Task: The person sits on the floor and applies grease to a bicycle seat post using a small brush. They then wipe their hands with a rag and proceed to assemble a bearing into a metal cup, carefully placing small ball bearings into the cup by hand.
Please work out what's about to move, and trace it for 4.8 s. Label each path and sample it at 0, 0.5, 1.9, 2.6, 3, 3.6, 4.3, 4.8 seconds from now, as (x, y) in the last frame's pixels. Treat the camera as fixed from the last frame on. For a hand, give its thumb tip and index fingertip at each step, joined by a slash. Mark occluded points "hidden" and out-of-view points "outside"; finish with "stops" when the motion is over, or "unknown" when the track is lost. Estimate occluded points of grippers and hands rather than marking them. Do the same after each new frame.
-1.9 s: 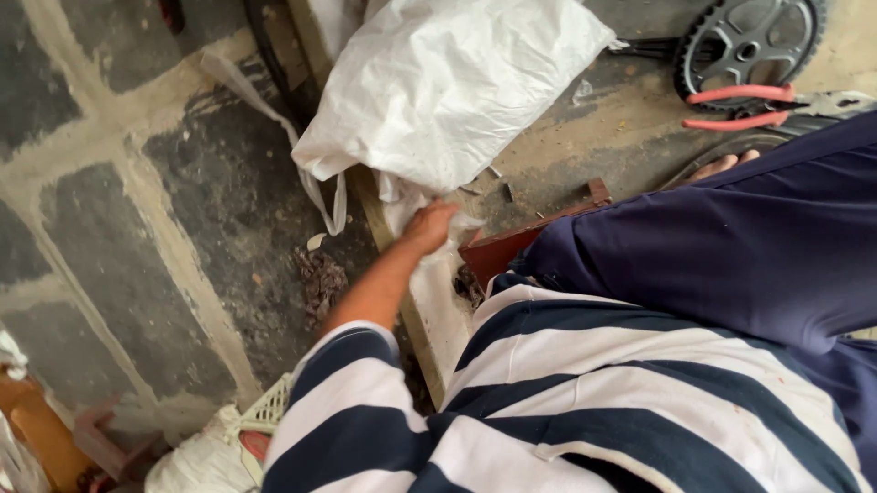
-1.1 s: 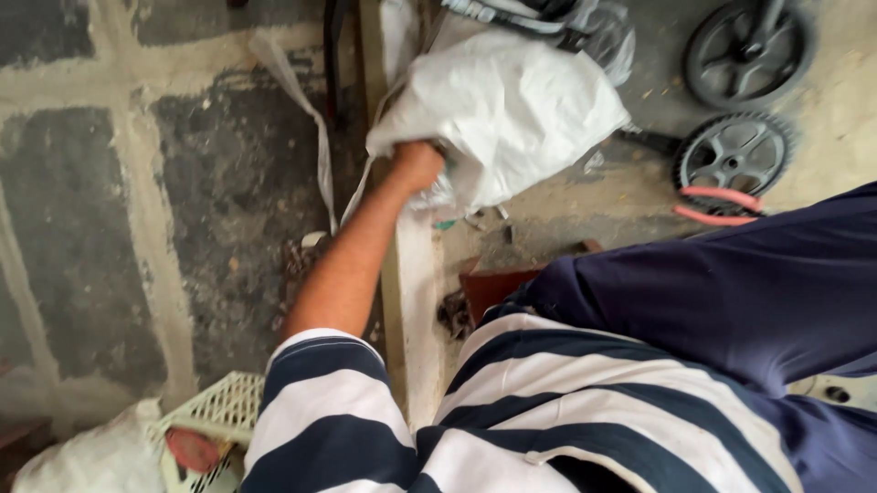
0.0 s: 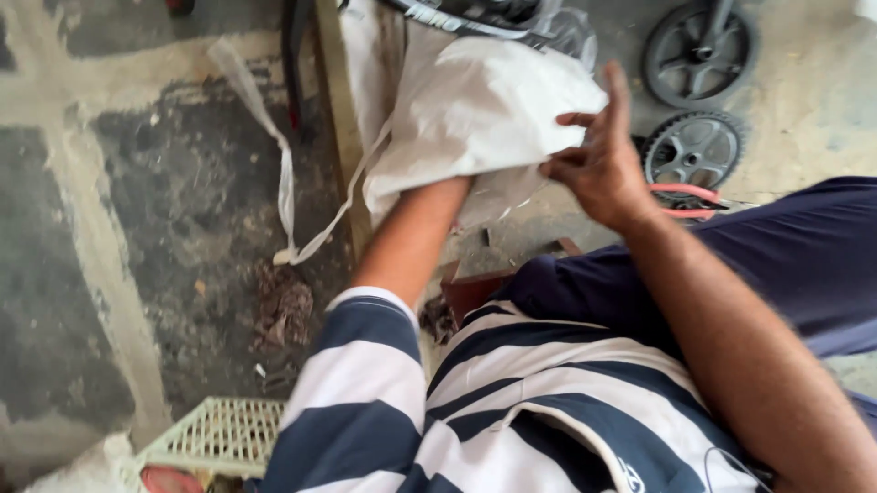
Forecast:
white plastic sack: (480, 123) (467, 120) (462, 137) (730, 202) stops
dirty brown rag: (282, 310) (282, 310) (282, 310) (636, 41) outside outside (849, 472) outside
left hand: (470, 89)/(469, 79) (451, 248)/(443, 246) (308, 282)/(283, 288) (601, 148)/(583, 74) outside outside outside outside
right hand: (546, 165)/(614, 64) (552, 146)/(625, 54) (524, 196)/(522, 102) (739, 184)/(850, 57) outside (793, 415)/(824, 377) (769, 477)/(787, 449) outside

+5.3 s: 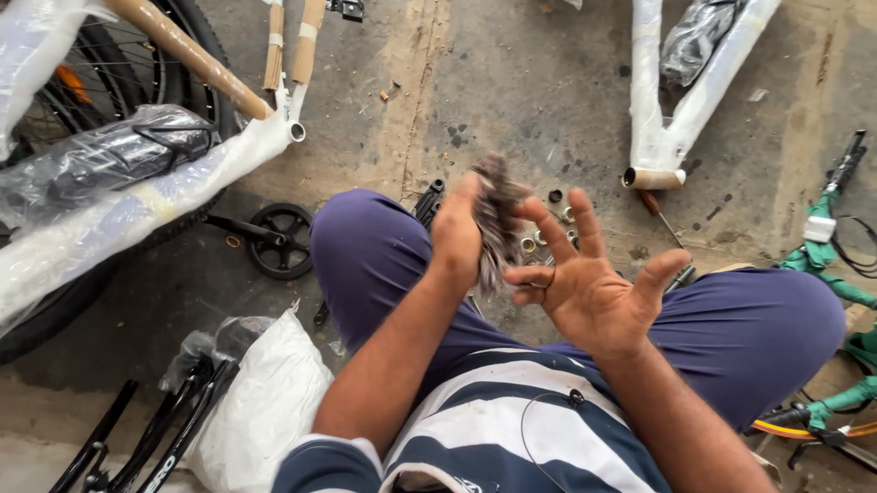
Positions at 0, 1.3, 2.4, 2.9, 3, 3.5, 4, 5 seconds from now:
dirty brown rag: (496, 222) (491, 229) (535, 189) (594, 206) (593, 201) (596, 209) (545, 213) (563, 270)
left hand: (477, 188)/(514, 196) (556, 287)/(596, 255) (503, 188)/(509, 165) (575, 232)/(566, 179) (588, 254)/(574, 192) (231, 171)/(226, 143) (410, 216)/(395, 167) (574, 281)/(570, 285)
right hand: (684, 254)/(568, 192) (514, 292)/(507, 251) (530, 249)/(518, 198) (606, 254)/(581, 205) (595, 226)/(580, 202) (599, 228)/(611, 188) (556, 223)/(552, 200) (600, 253)/(591, 240)

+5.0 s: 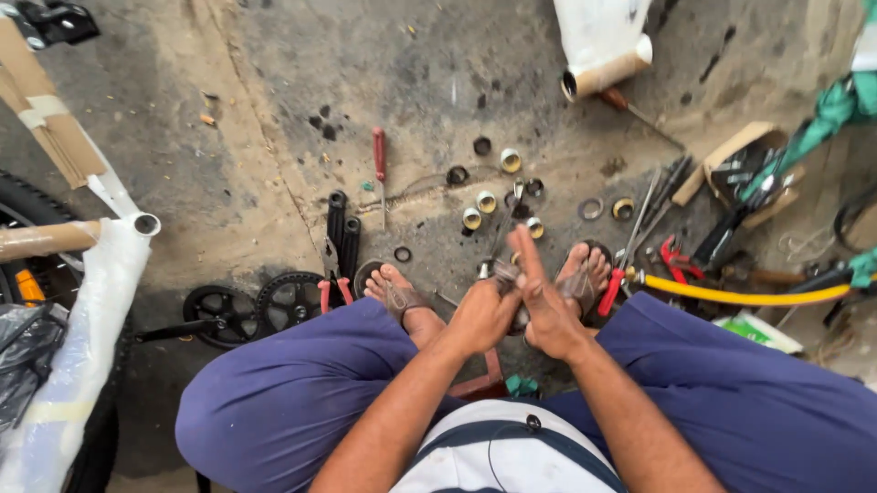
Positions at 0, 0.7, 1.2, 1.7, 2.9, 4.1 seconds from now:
dirty brown rag: (504, 281) (444, 321) (420, 336) (470, 313) (482, 340) (475, 388)
left hand: (522, 286)/(525, 275) (437, 303)/(445, 287) (430, 333)/(441, 318) (462, 309)/(462, 289) (463, 338)/(462, 330) (440, 392)/(517, 373)
right hand: (532, 278)/(529, 223) (485, 385)/(459, 366) (499, 385)/(457, 369) (465, 377)/(442, 349) (465, 388)/(445, 360) (501, 383)/(485, 333)

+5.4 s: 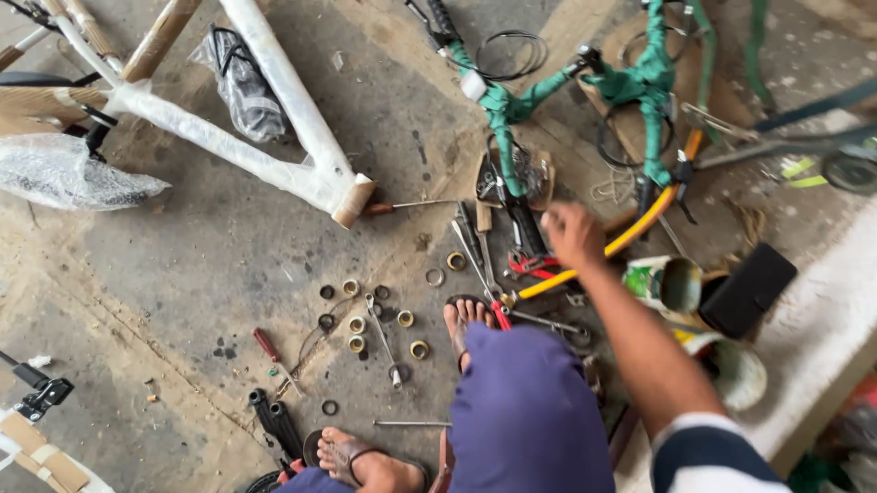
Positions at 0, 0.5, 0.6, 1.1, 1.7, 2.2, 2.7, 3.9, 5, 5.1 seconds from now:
long wooden-handled screwdriver: (410, 204) (410, 204) (410, 204) (410, 204) (410, 204) (425, 216) (444, 269) (389, 364) (448, 396) (450, 401)
small clear ball-bearing packet: hidden hidden hidden (485, 212) (336, 382) (317, 419) (297, 418) (313, 399) (319, 391) (318, 388)
bunch of small steel ball bearings: hidden hidden hidden (485, 212) (334, 384) (317, 419) (294, 420) (316, 401) hidden hidden
right hand: (539, 211)/(546, 200) (530, 154)/(530, 146) (532, 155)/(534, 153) (503, 214)/(503, 206) (407, 198)/(406, 194) (427, 235)/(425, 222) (406, 287)/(411, 285) (345, 393)/(332, 381) (342, 397)/(350, 386) (339, 389)/(344, 378)

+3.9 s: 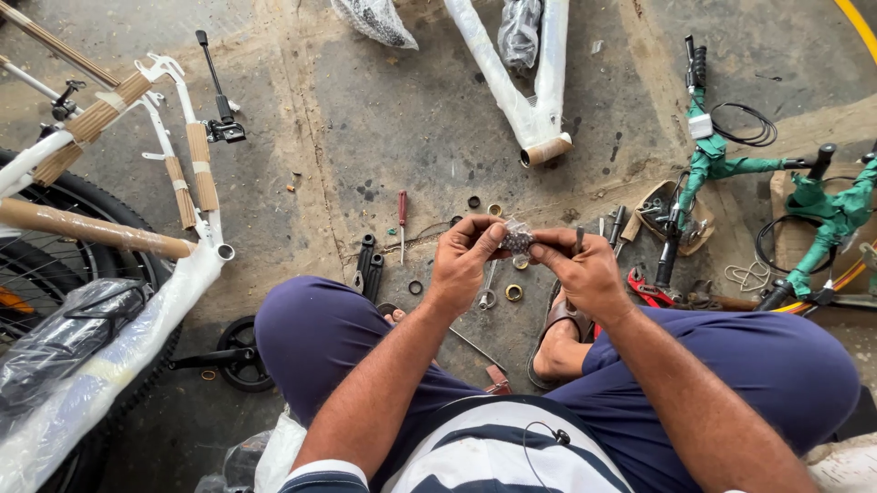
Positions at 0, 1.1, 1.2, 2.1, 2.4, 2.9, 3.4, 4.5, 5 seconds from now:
long wooden-handled screwdriver: (580, 253) (613, 301) (611, 305) (478, 356) (474, 364) stops
small clear ball-bearing packet: (515, 238) (514, 239) (516, 235) (482, 251) (493, 251) (506, 265) (515, 277) (518, 279) (502, 280)
bunch of small steel ball bearings: (517, 241) hidden hidden (483, 256) (493, 256) (504, 265) (513, 278) (520, 279) (509, 282)
left hand: (499, 229)/(508, 222) (515, 236)/(513, 234) (518, 235)/(515, 228) (471, 238)/(482, 230) (489, 237)/(497, 238) (517, 272)/(518, 252) (527, 290)/(532, 266) (512, 304)/(531, 260) (495, 292)/(516, 261)
right hand: (536, 251)/(529, 238) (524, 255)/(527, 254) (525, 249)/(524, 246) (457, 317)/(458, 316) (513, 246)/(504, 247) (525, 266)/(521, 257) (539, 282)/(520, 269) (530, 257)/(516, 257) (526, 257)/(508, 256)

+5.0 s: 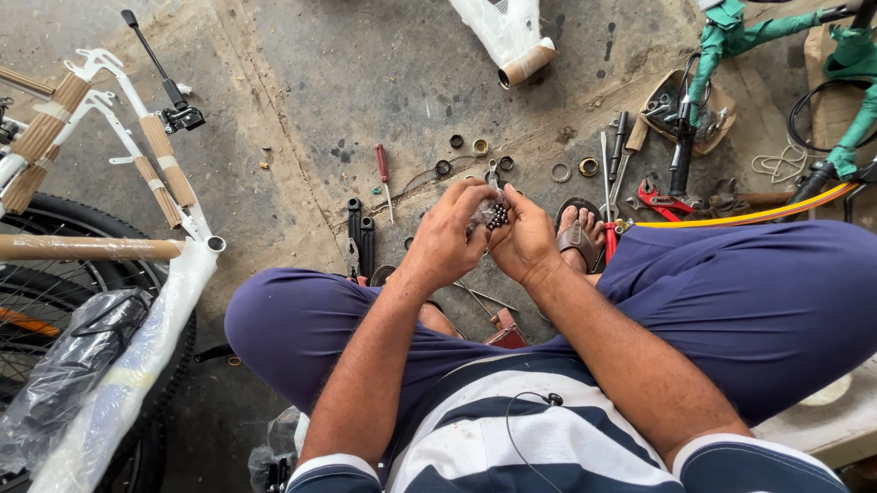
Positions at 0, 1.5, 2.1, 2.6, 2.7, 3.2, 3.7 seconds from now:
bunch of small steel ball bearings: (499, 215) hidden hidden (540, 221) (532, 252) (516, 281) hidden
brass-coloured metal bearing cup: (462, 198) (462, 198) (462, 198) (462, 198) (462, 198) (462, 198) (472, 167)
left hand: (477, 229)/(494, 191) (343, 478)/(360, 475) (404, 485)/(390, 481) (323, 373)/(319, 377) (412, 261)/(389, 264) (479, 207)/(453, 193) (477, 165)/(478, 159)
right hand: (513, 185)/(492, 188) (521, 212)/(515, 209) (513, 221)/(505, 223) (518, 236)/(512, 234) (513, 271)/(510, 267) (505, 299)/(502, 292) (511, 302)/(502, 297)

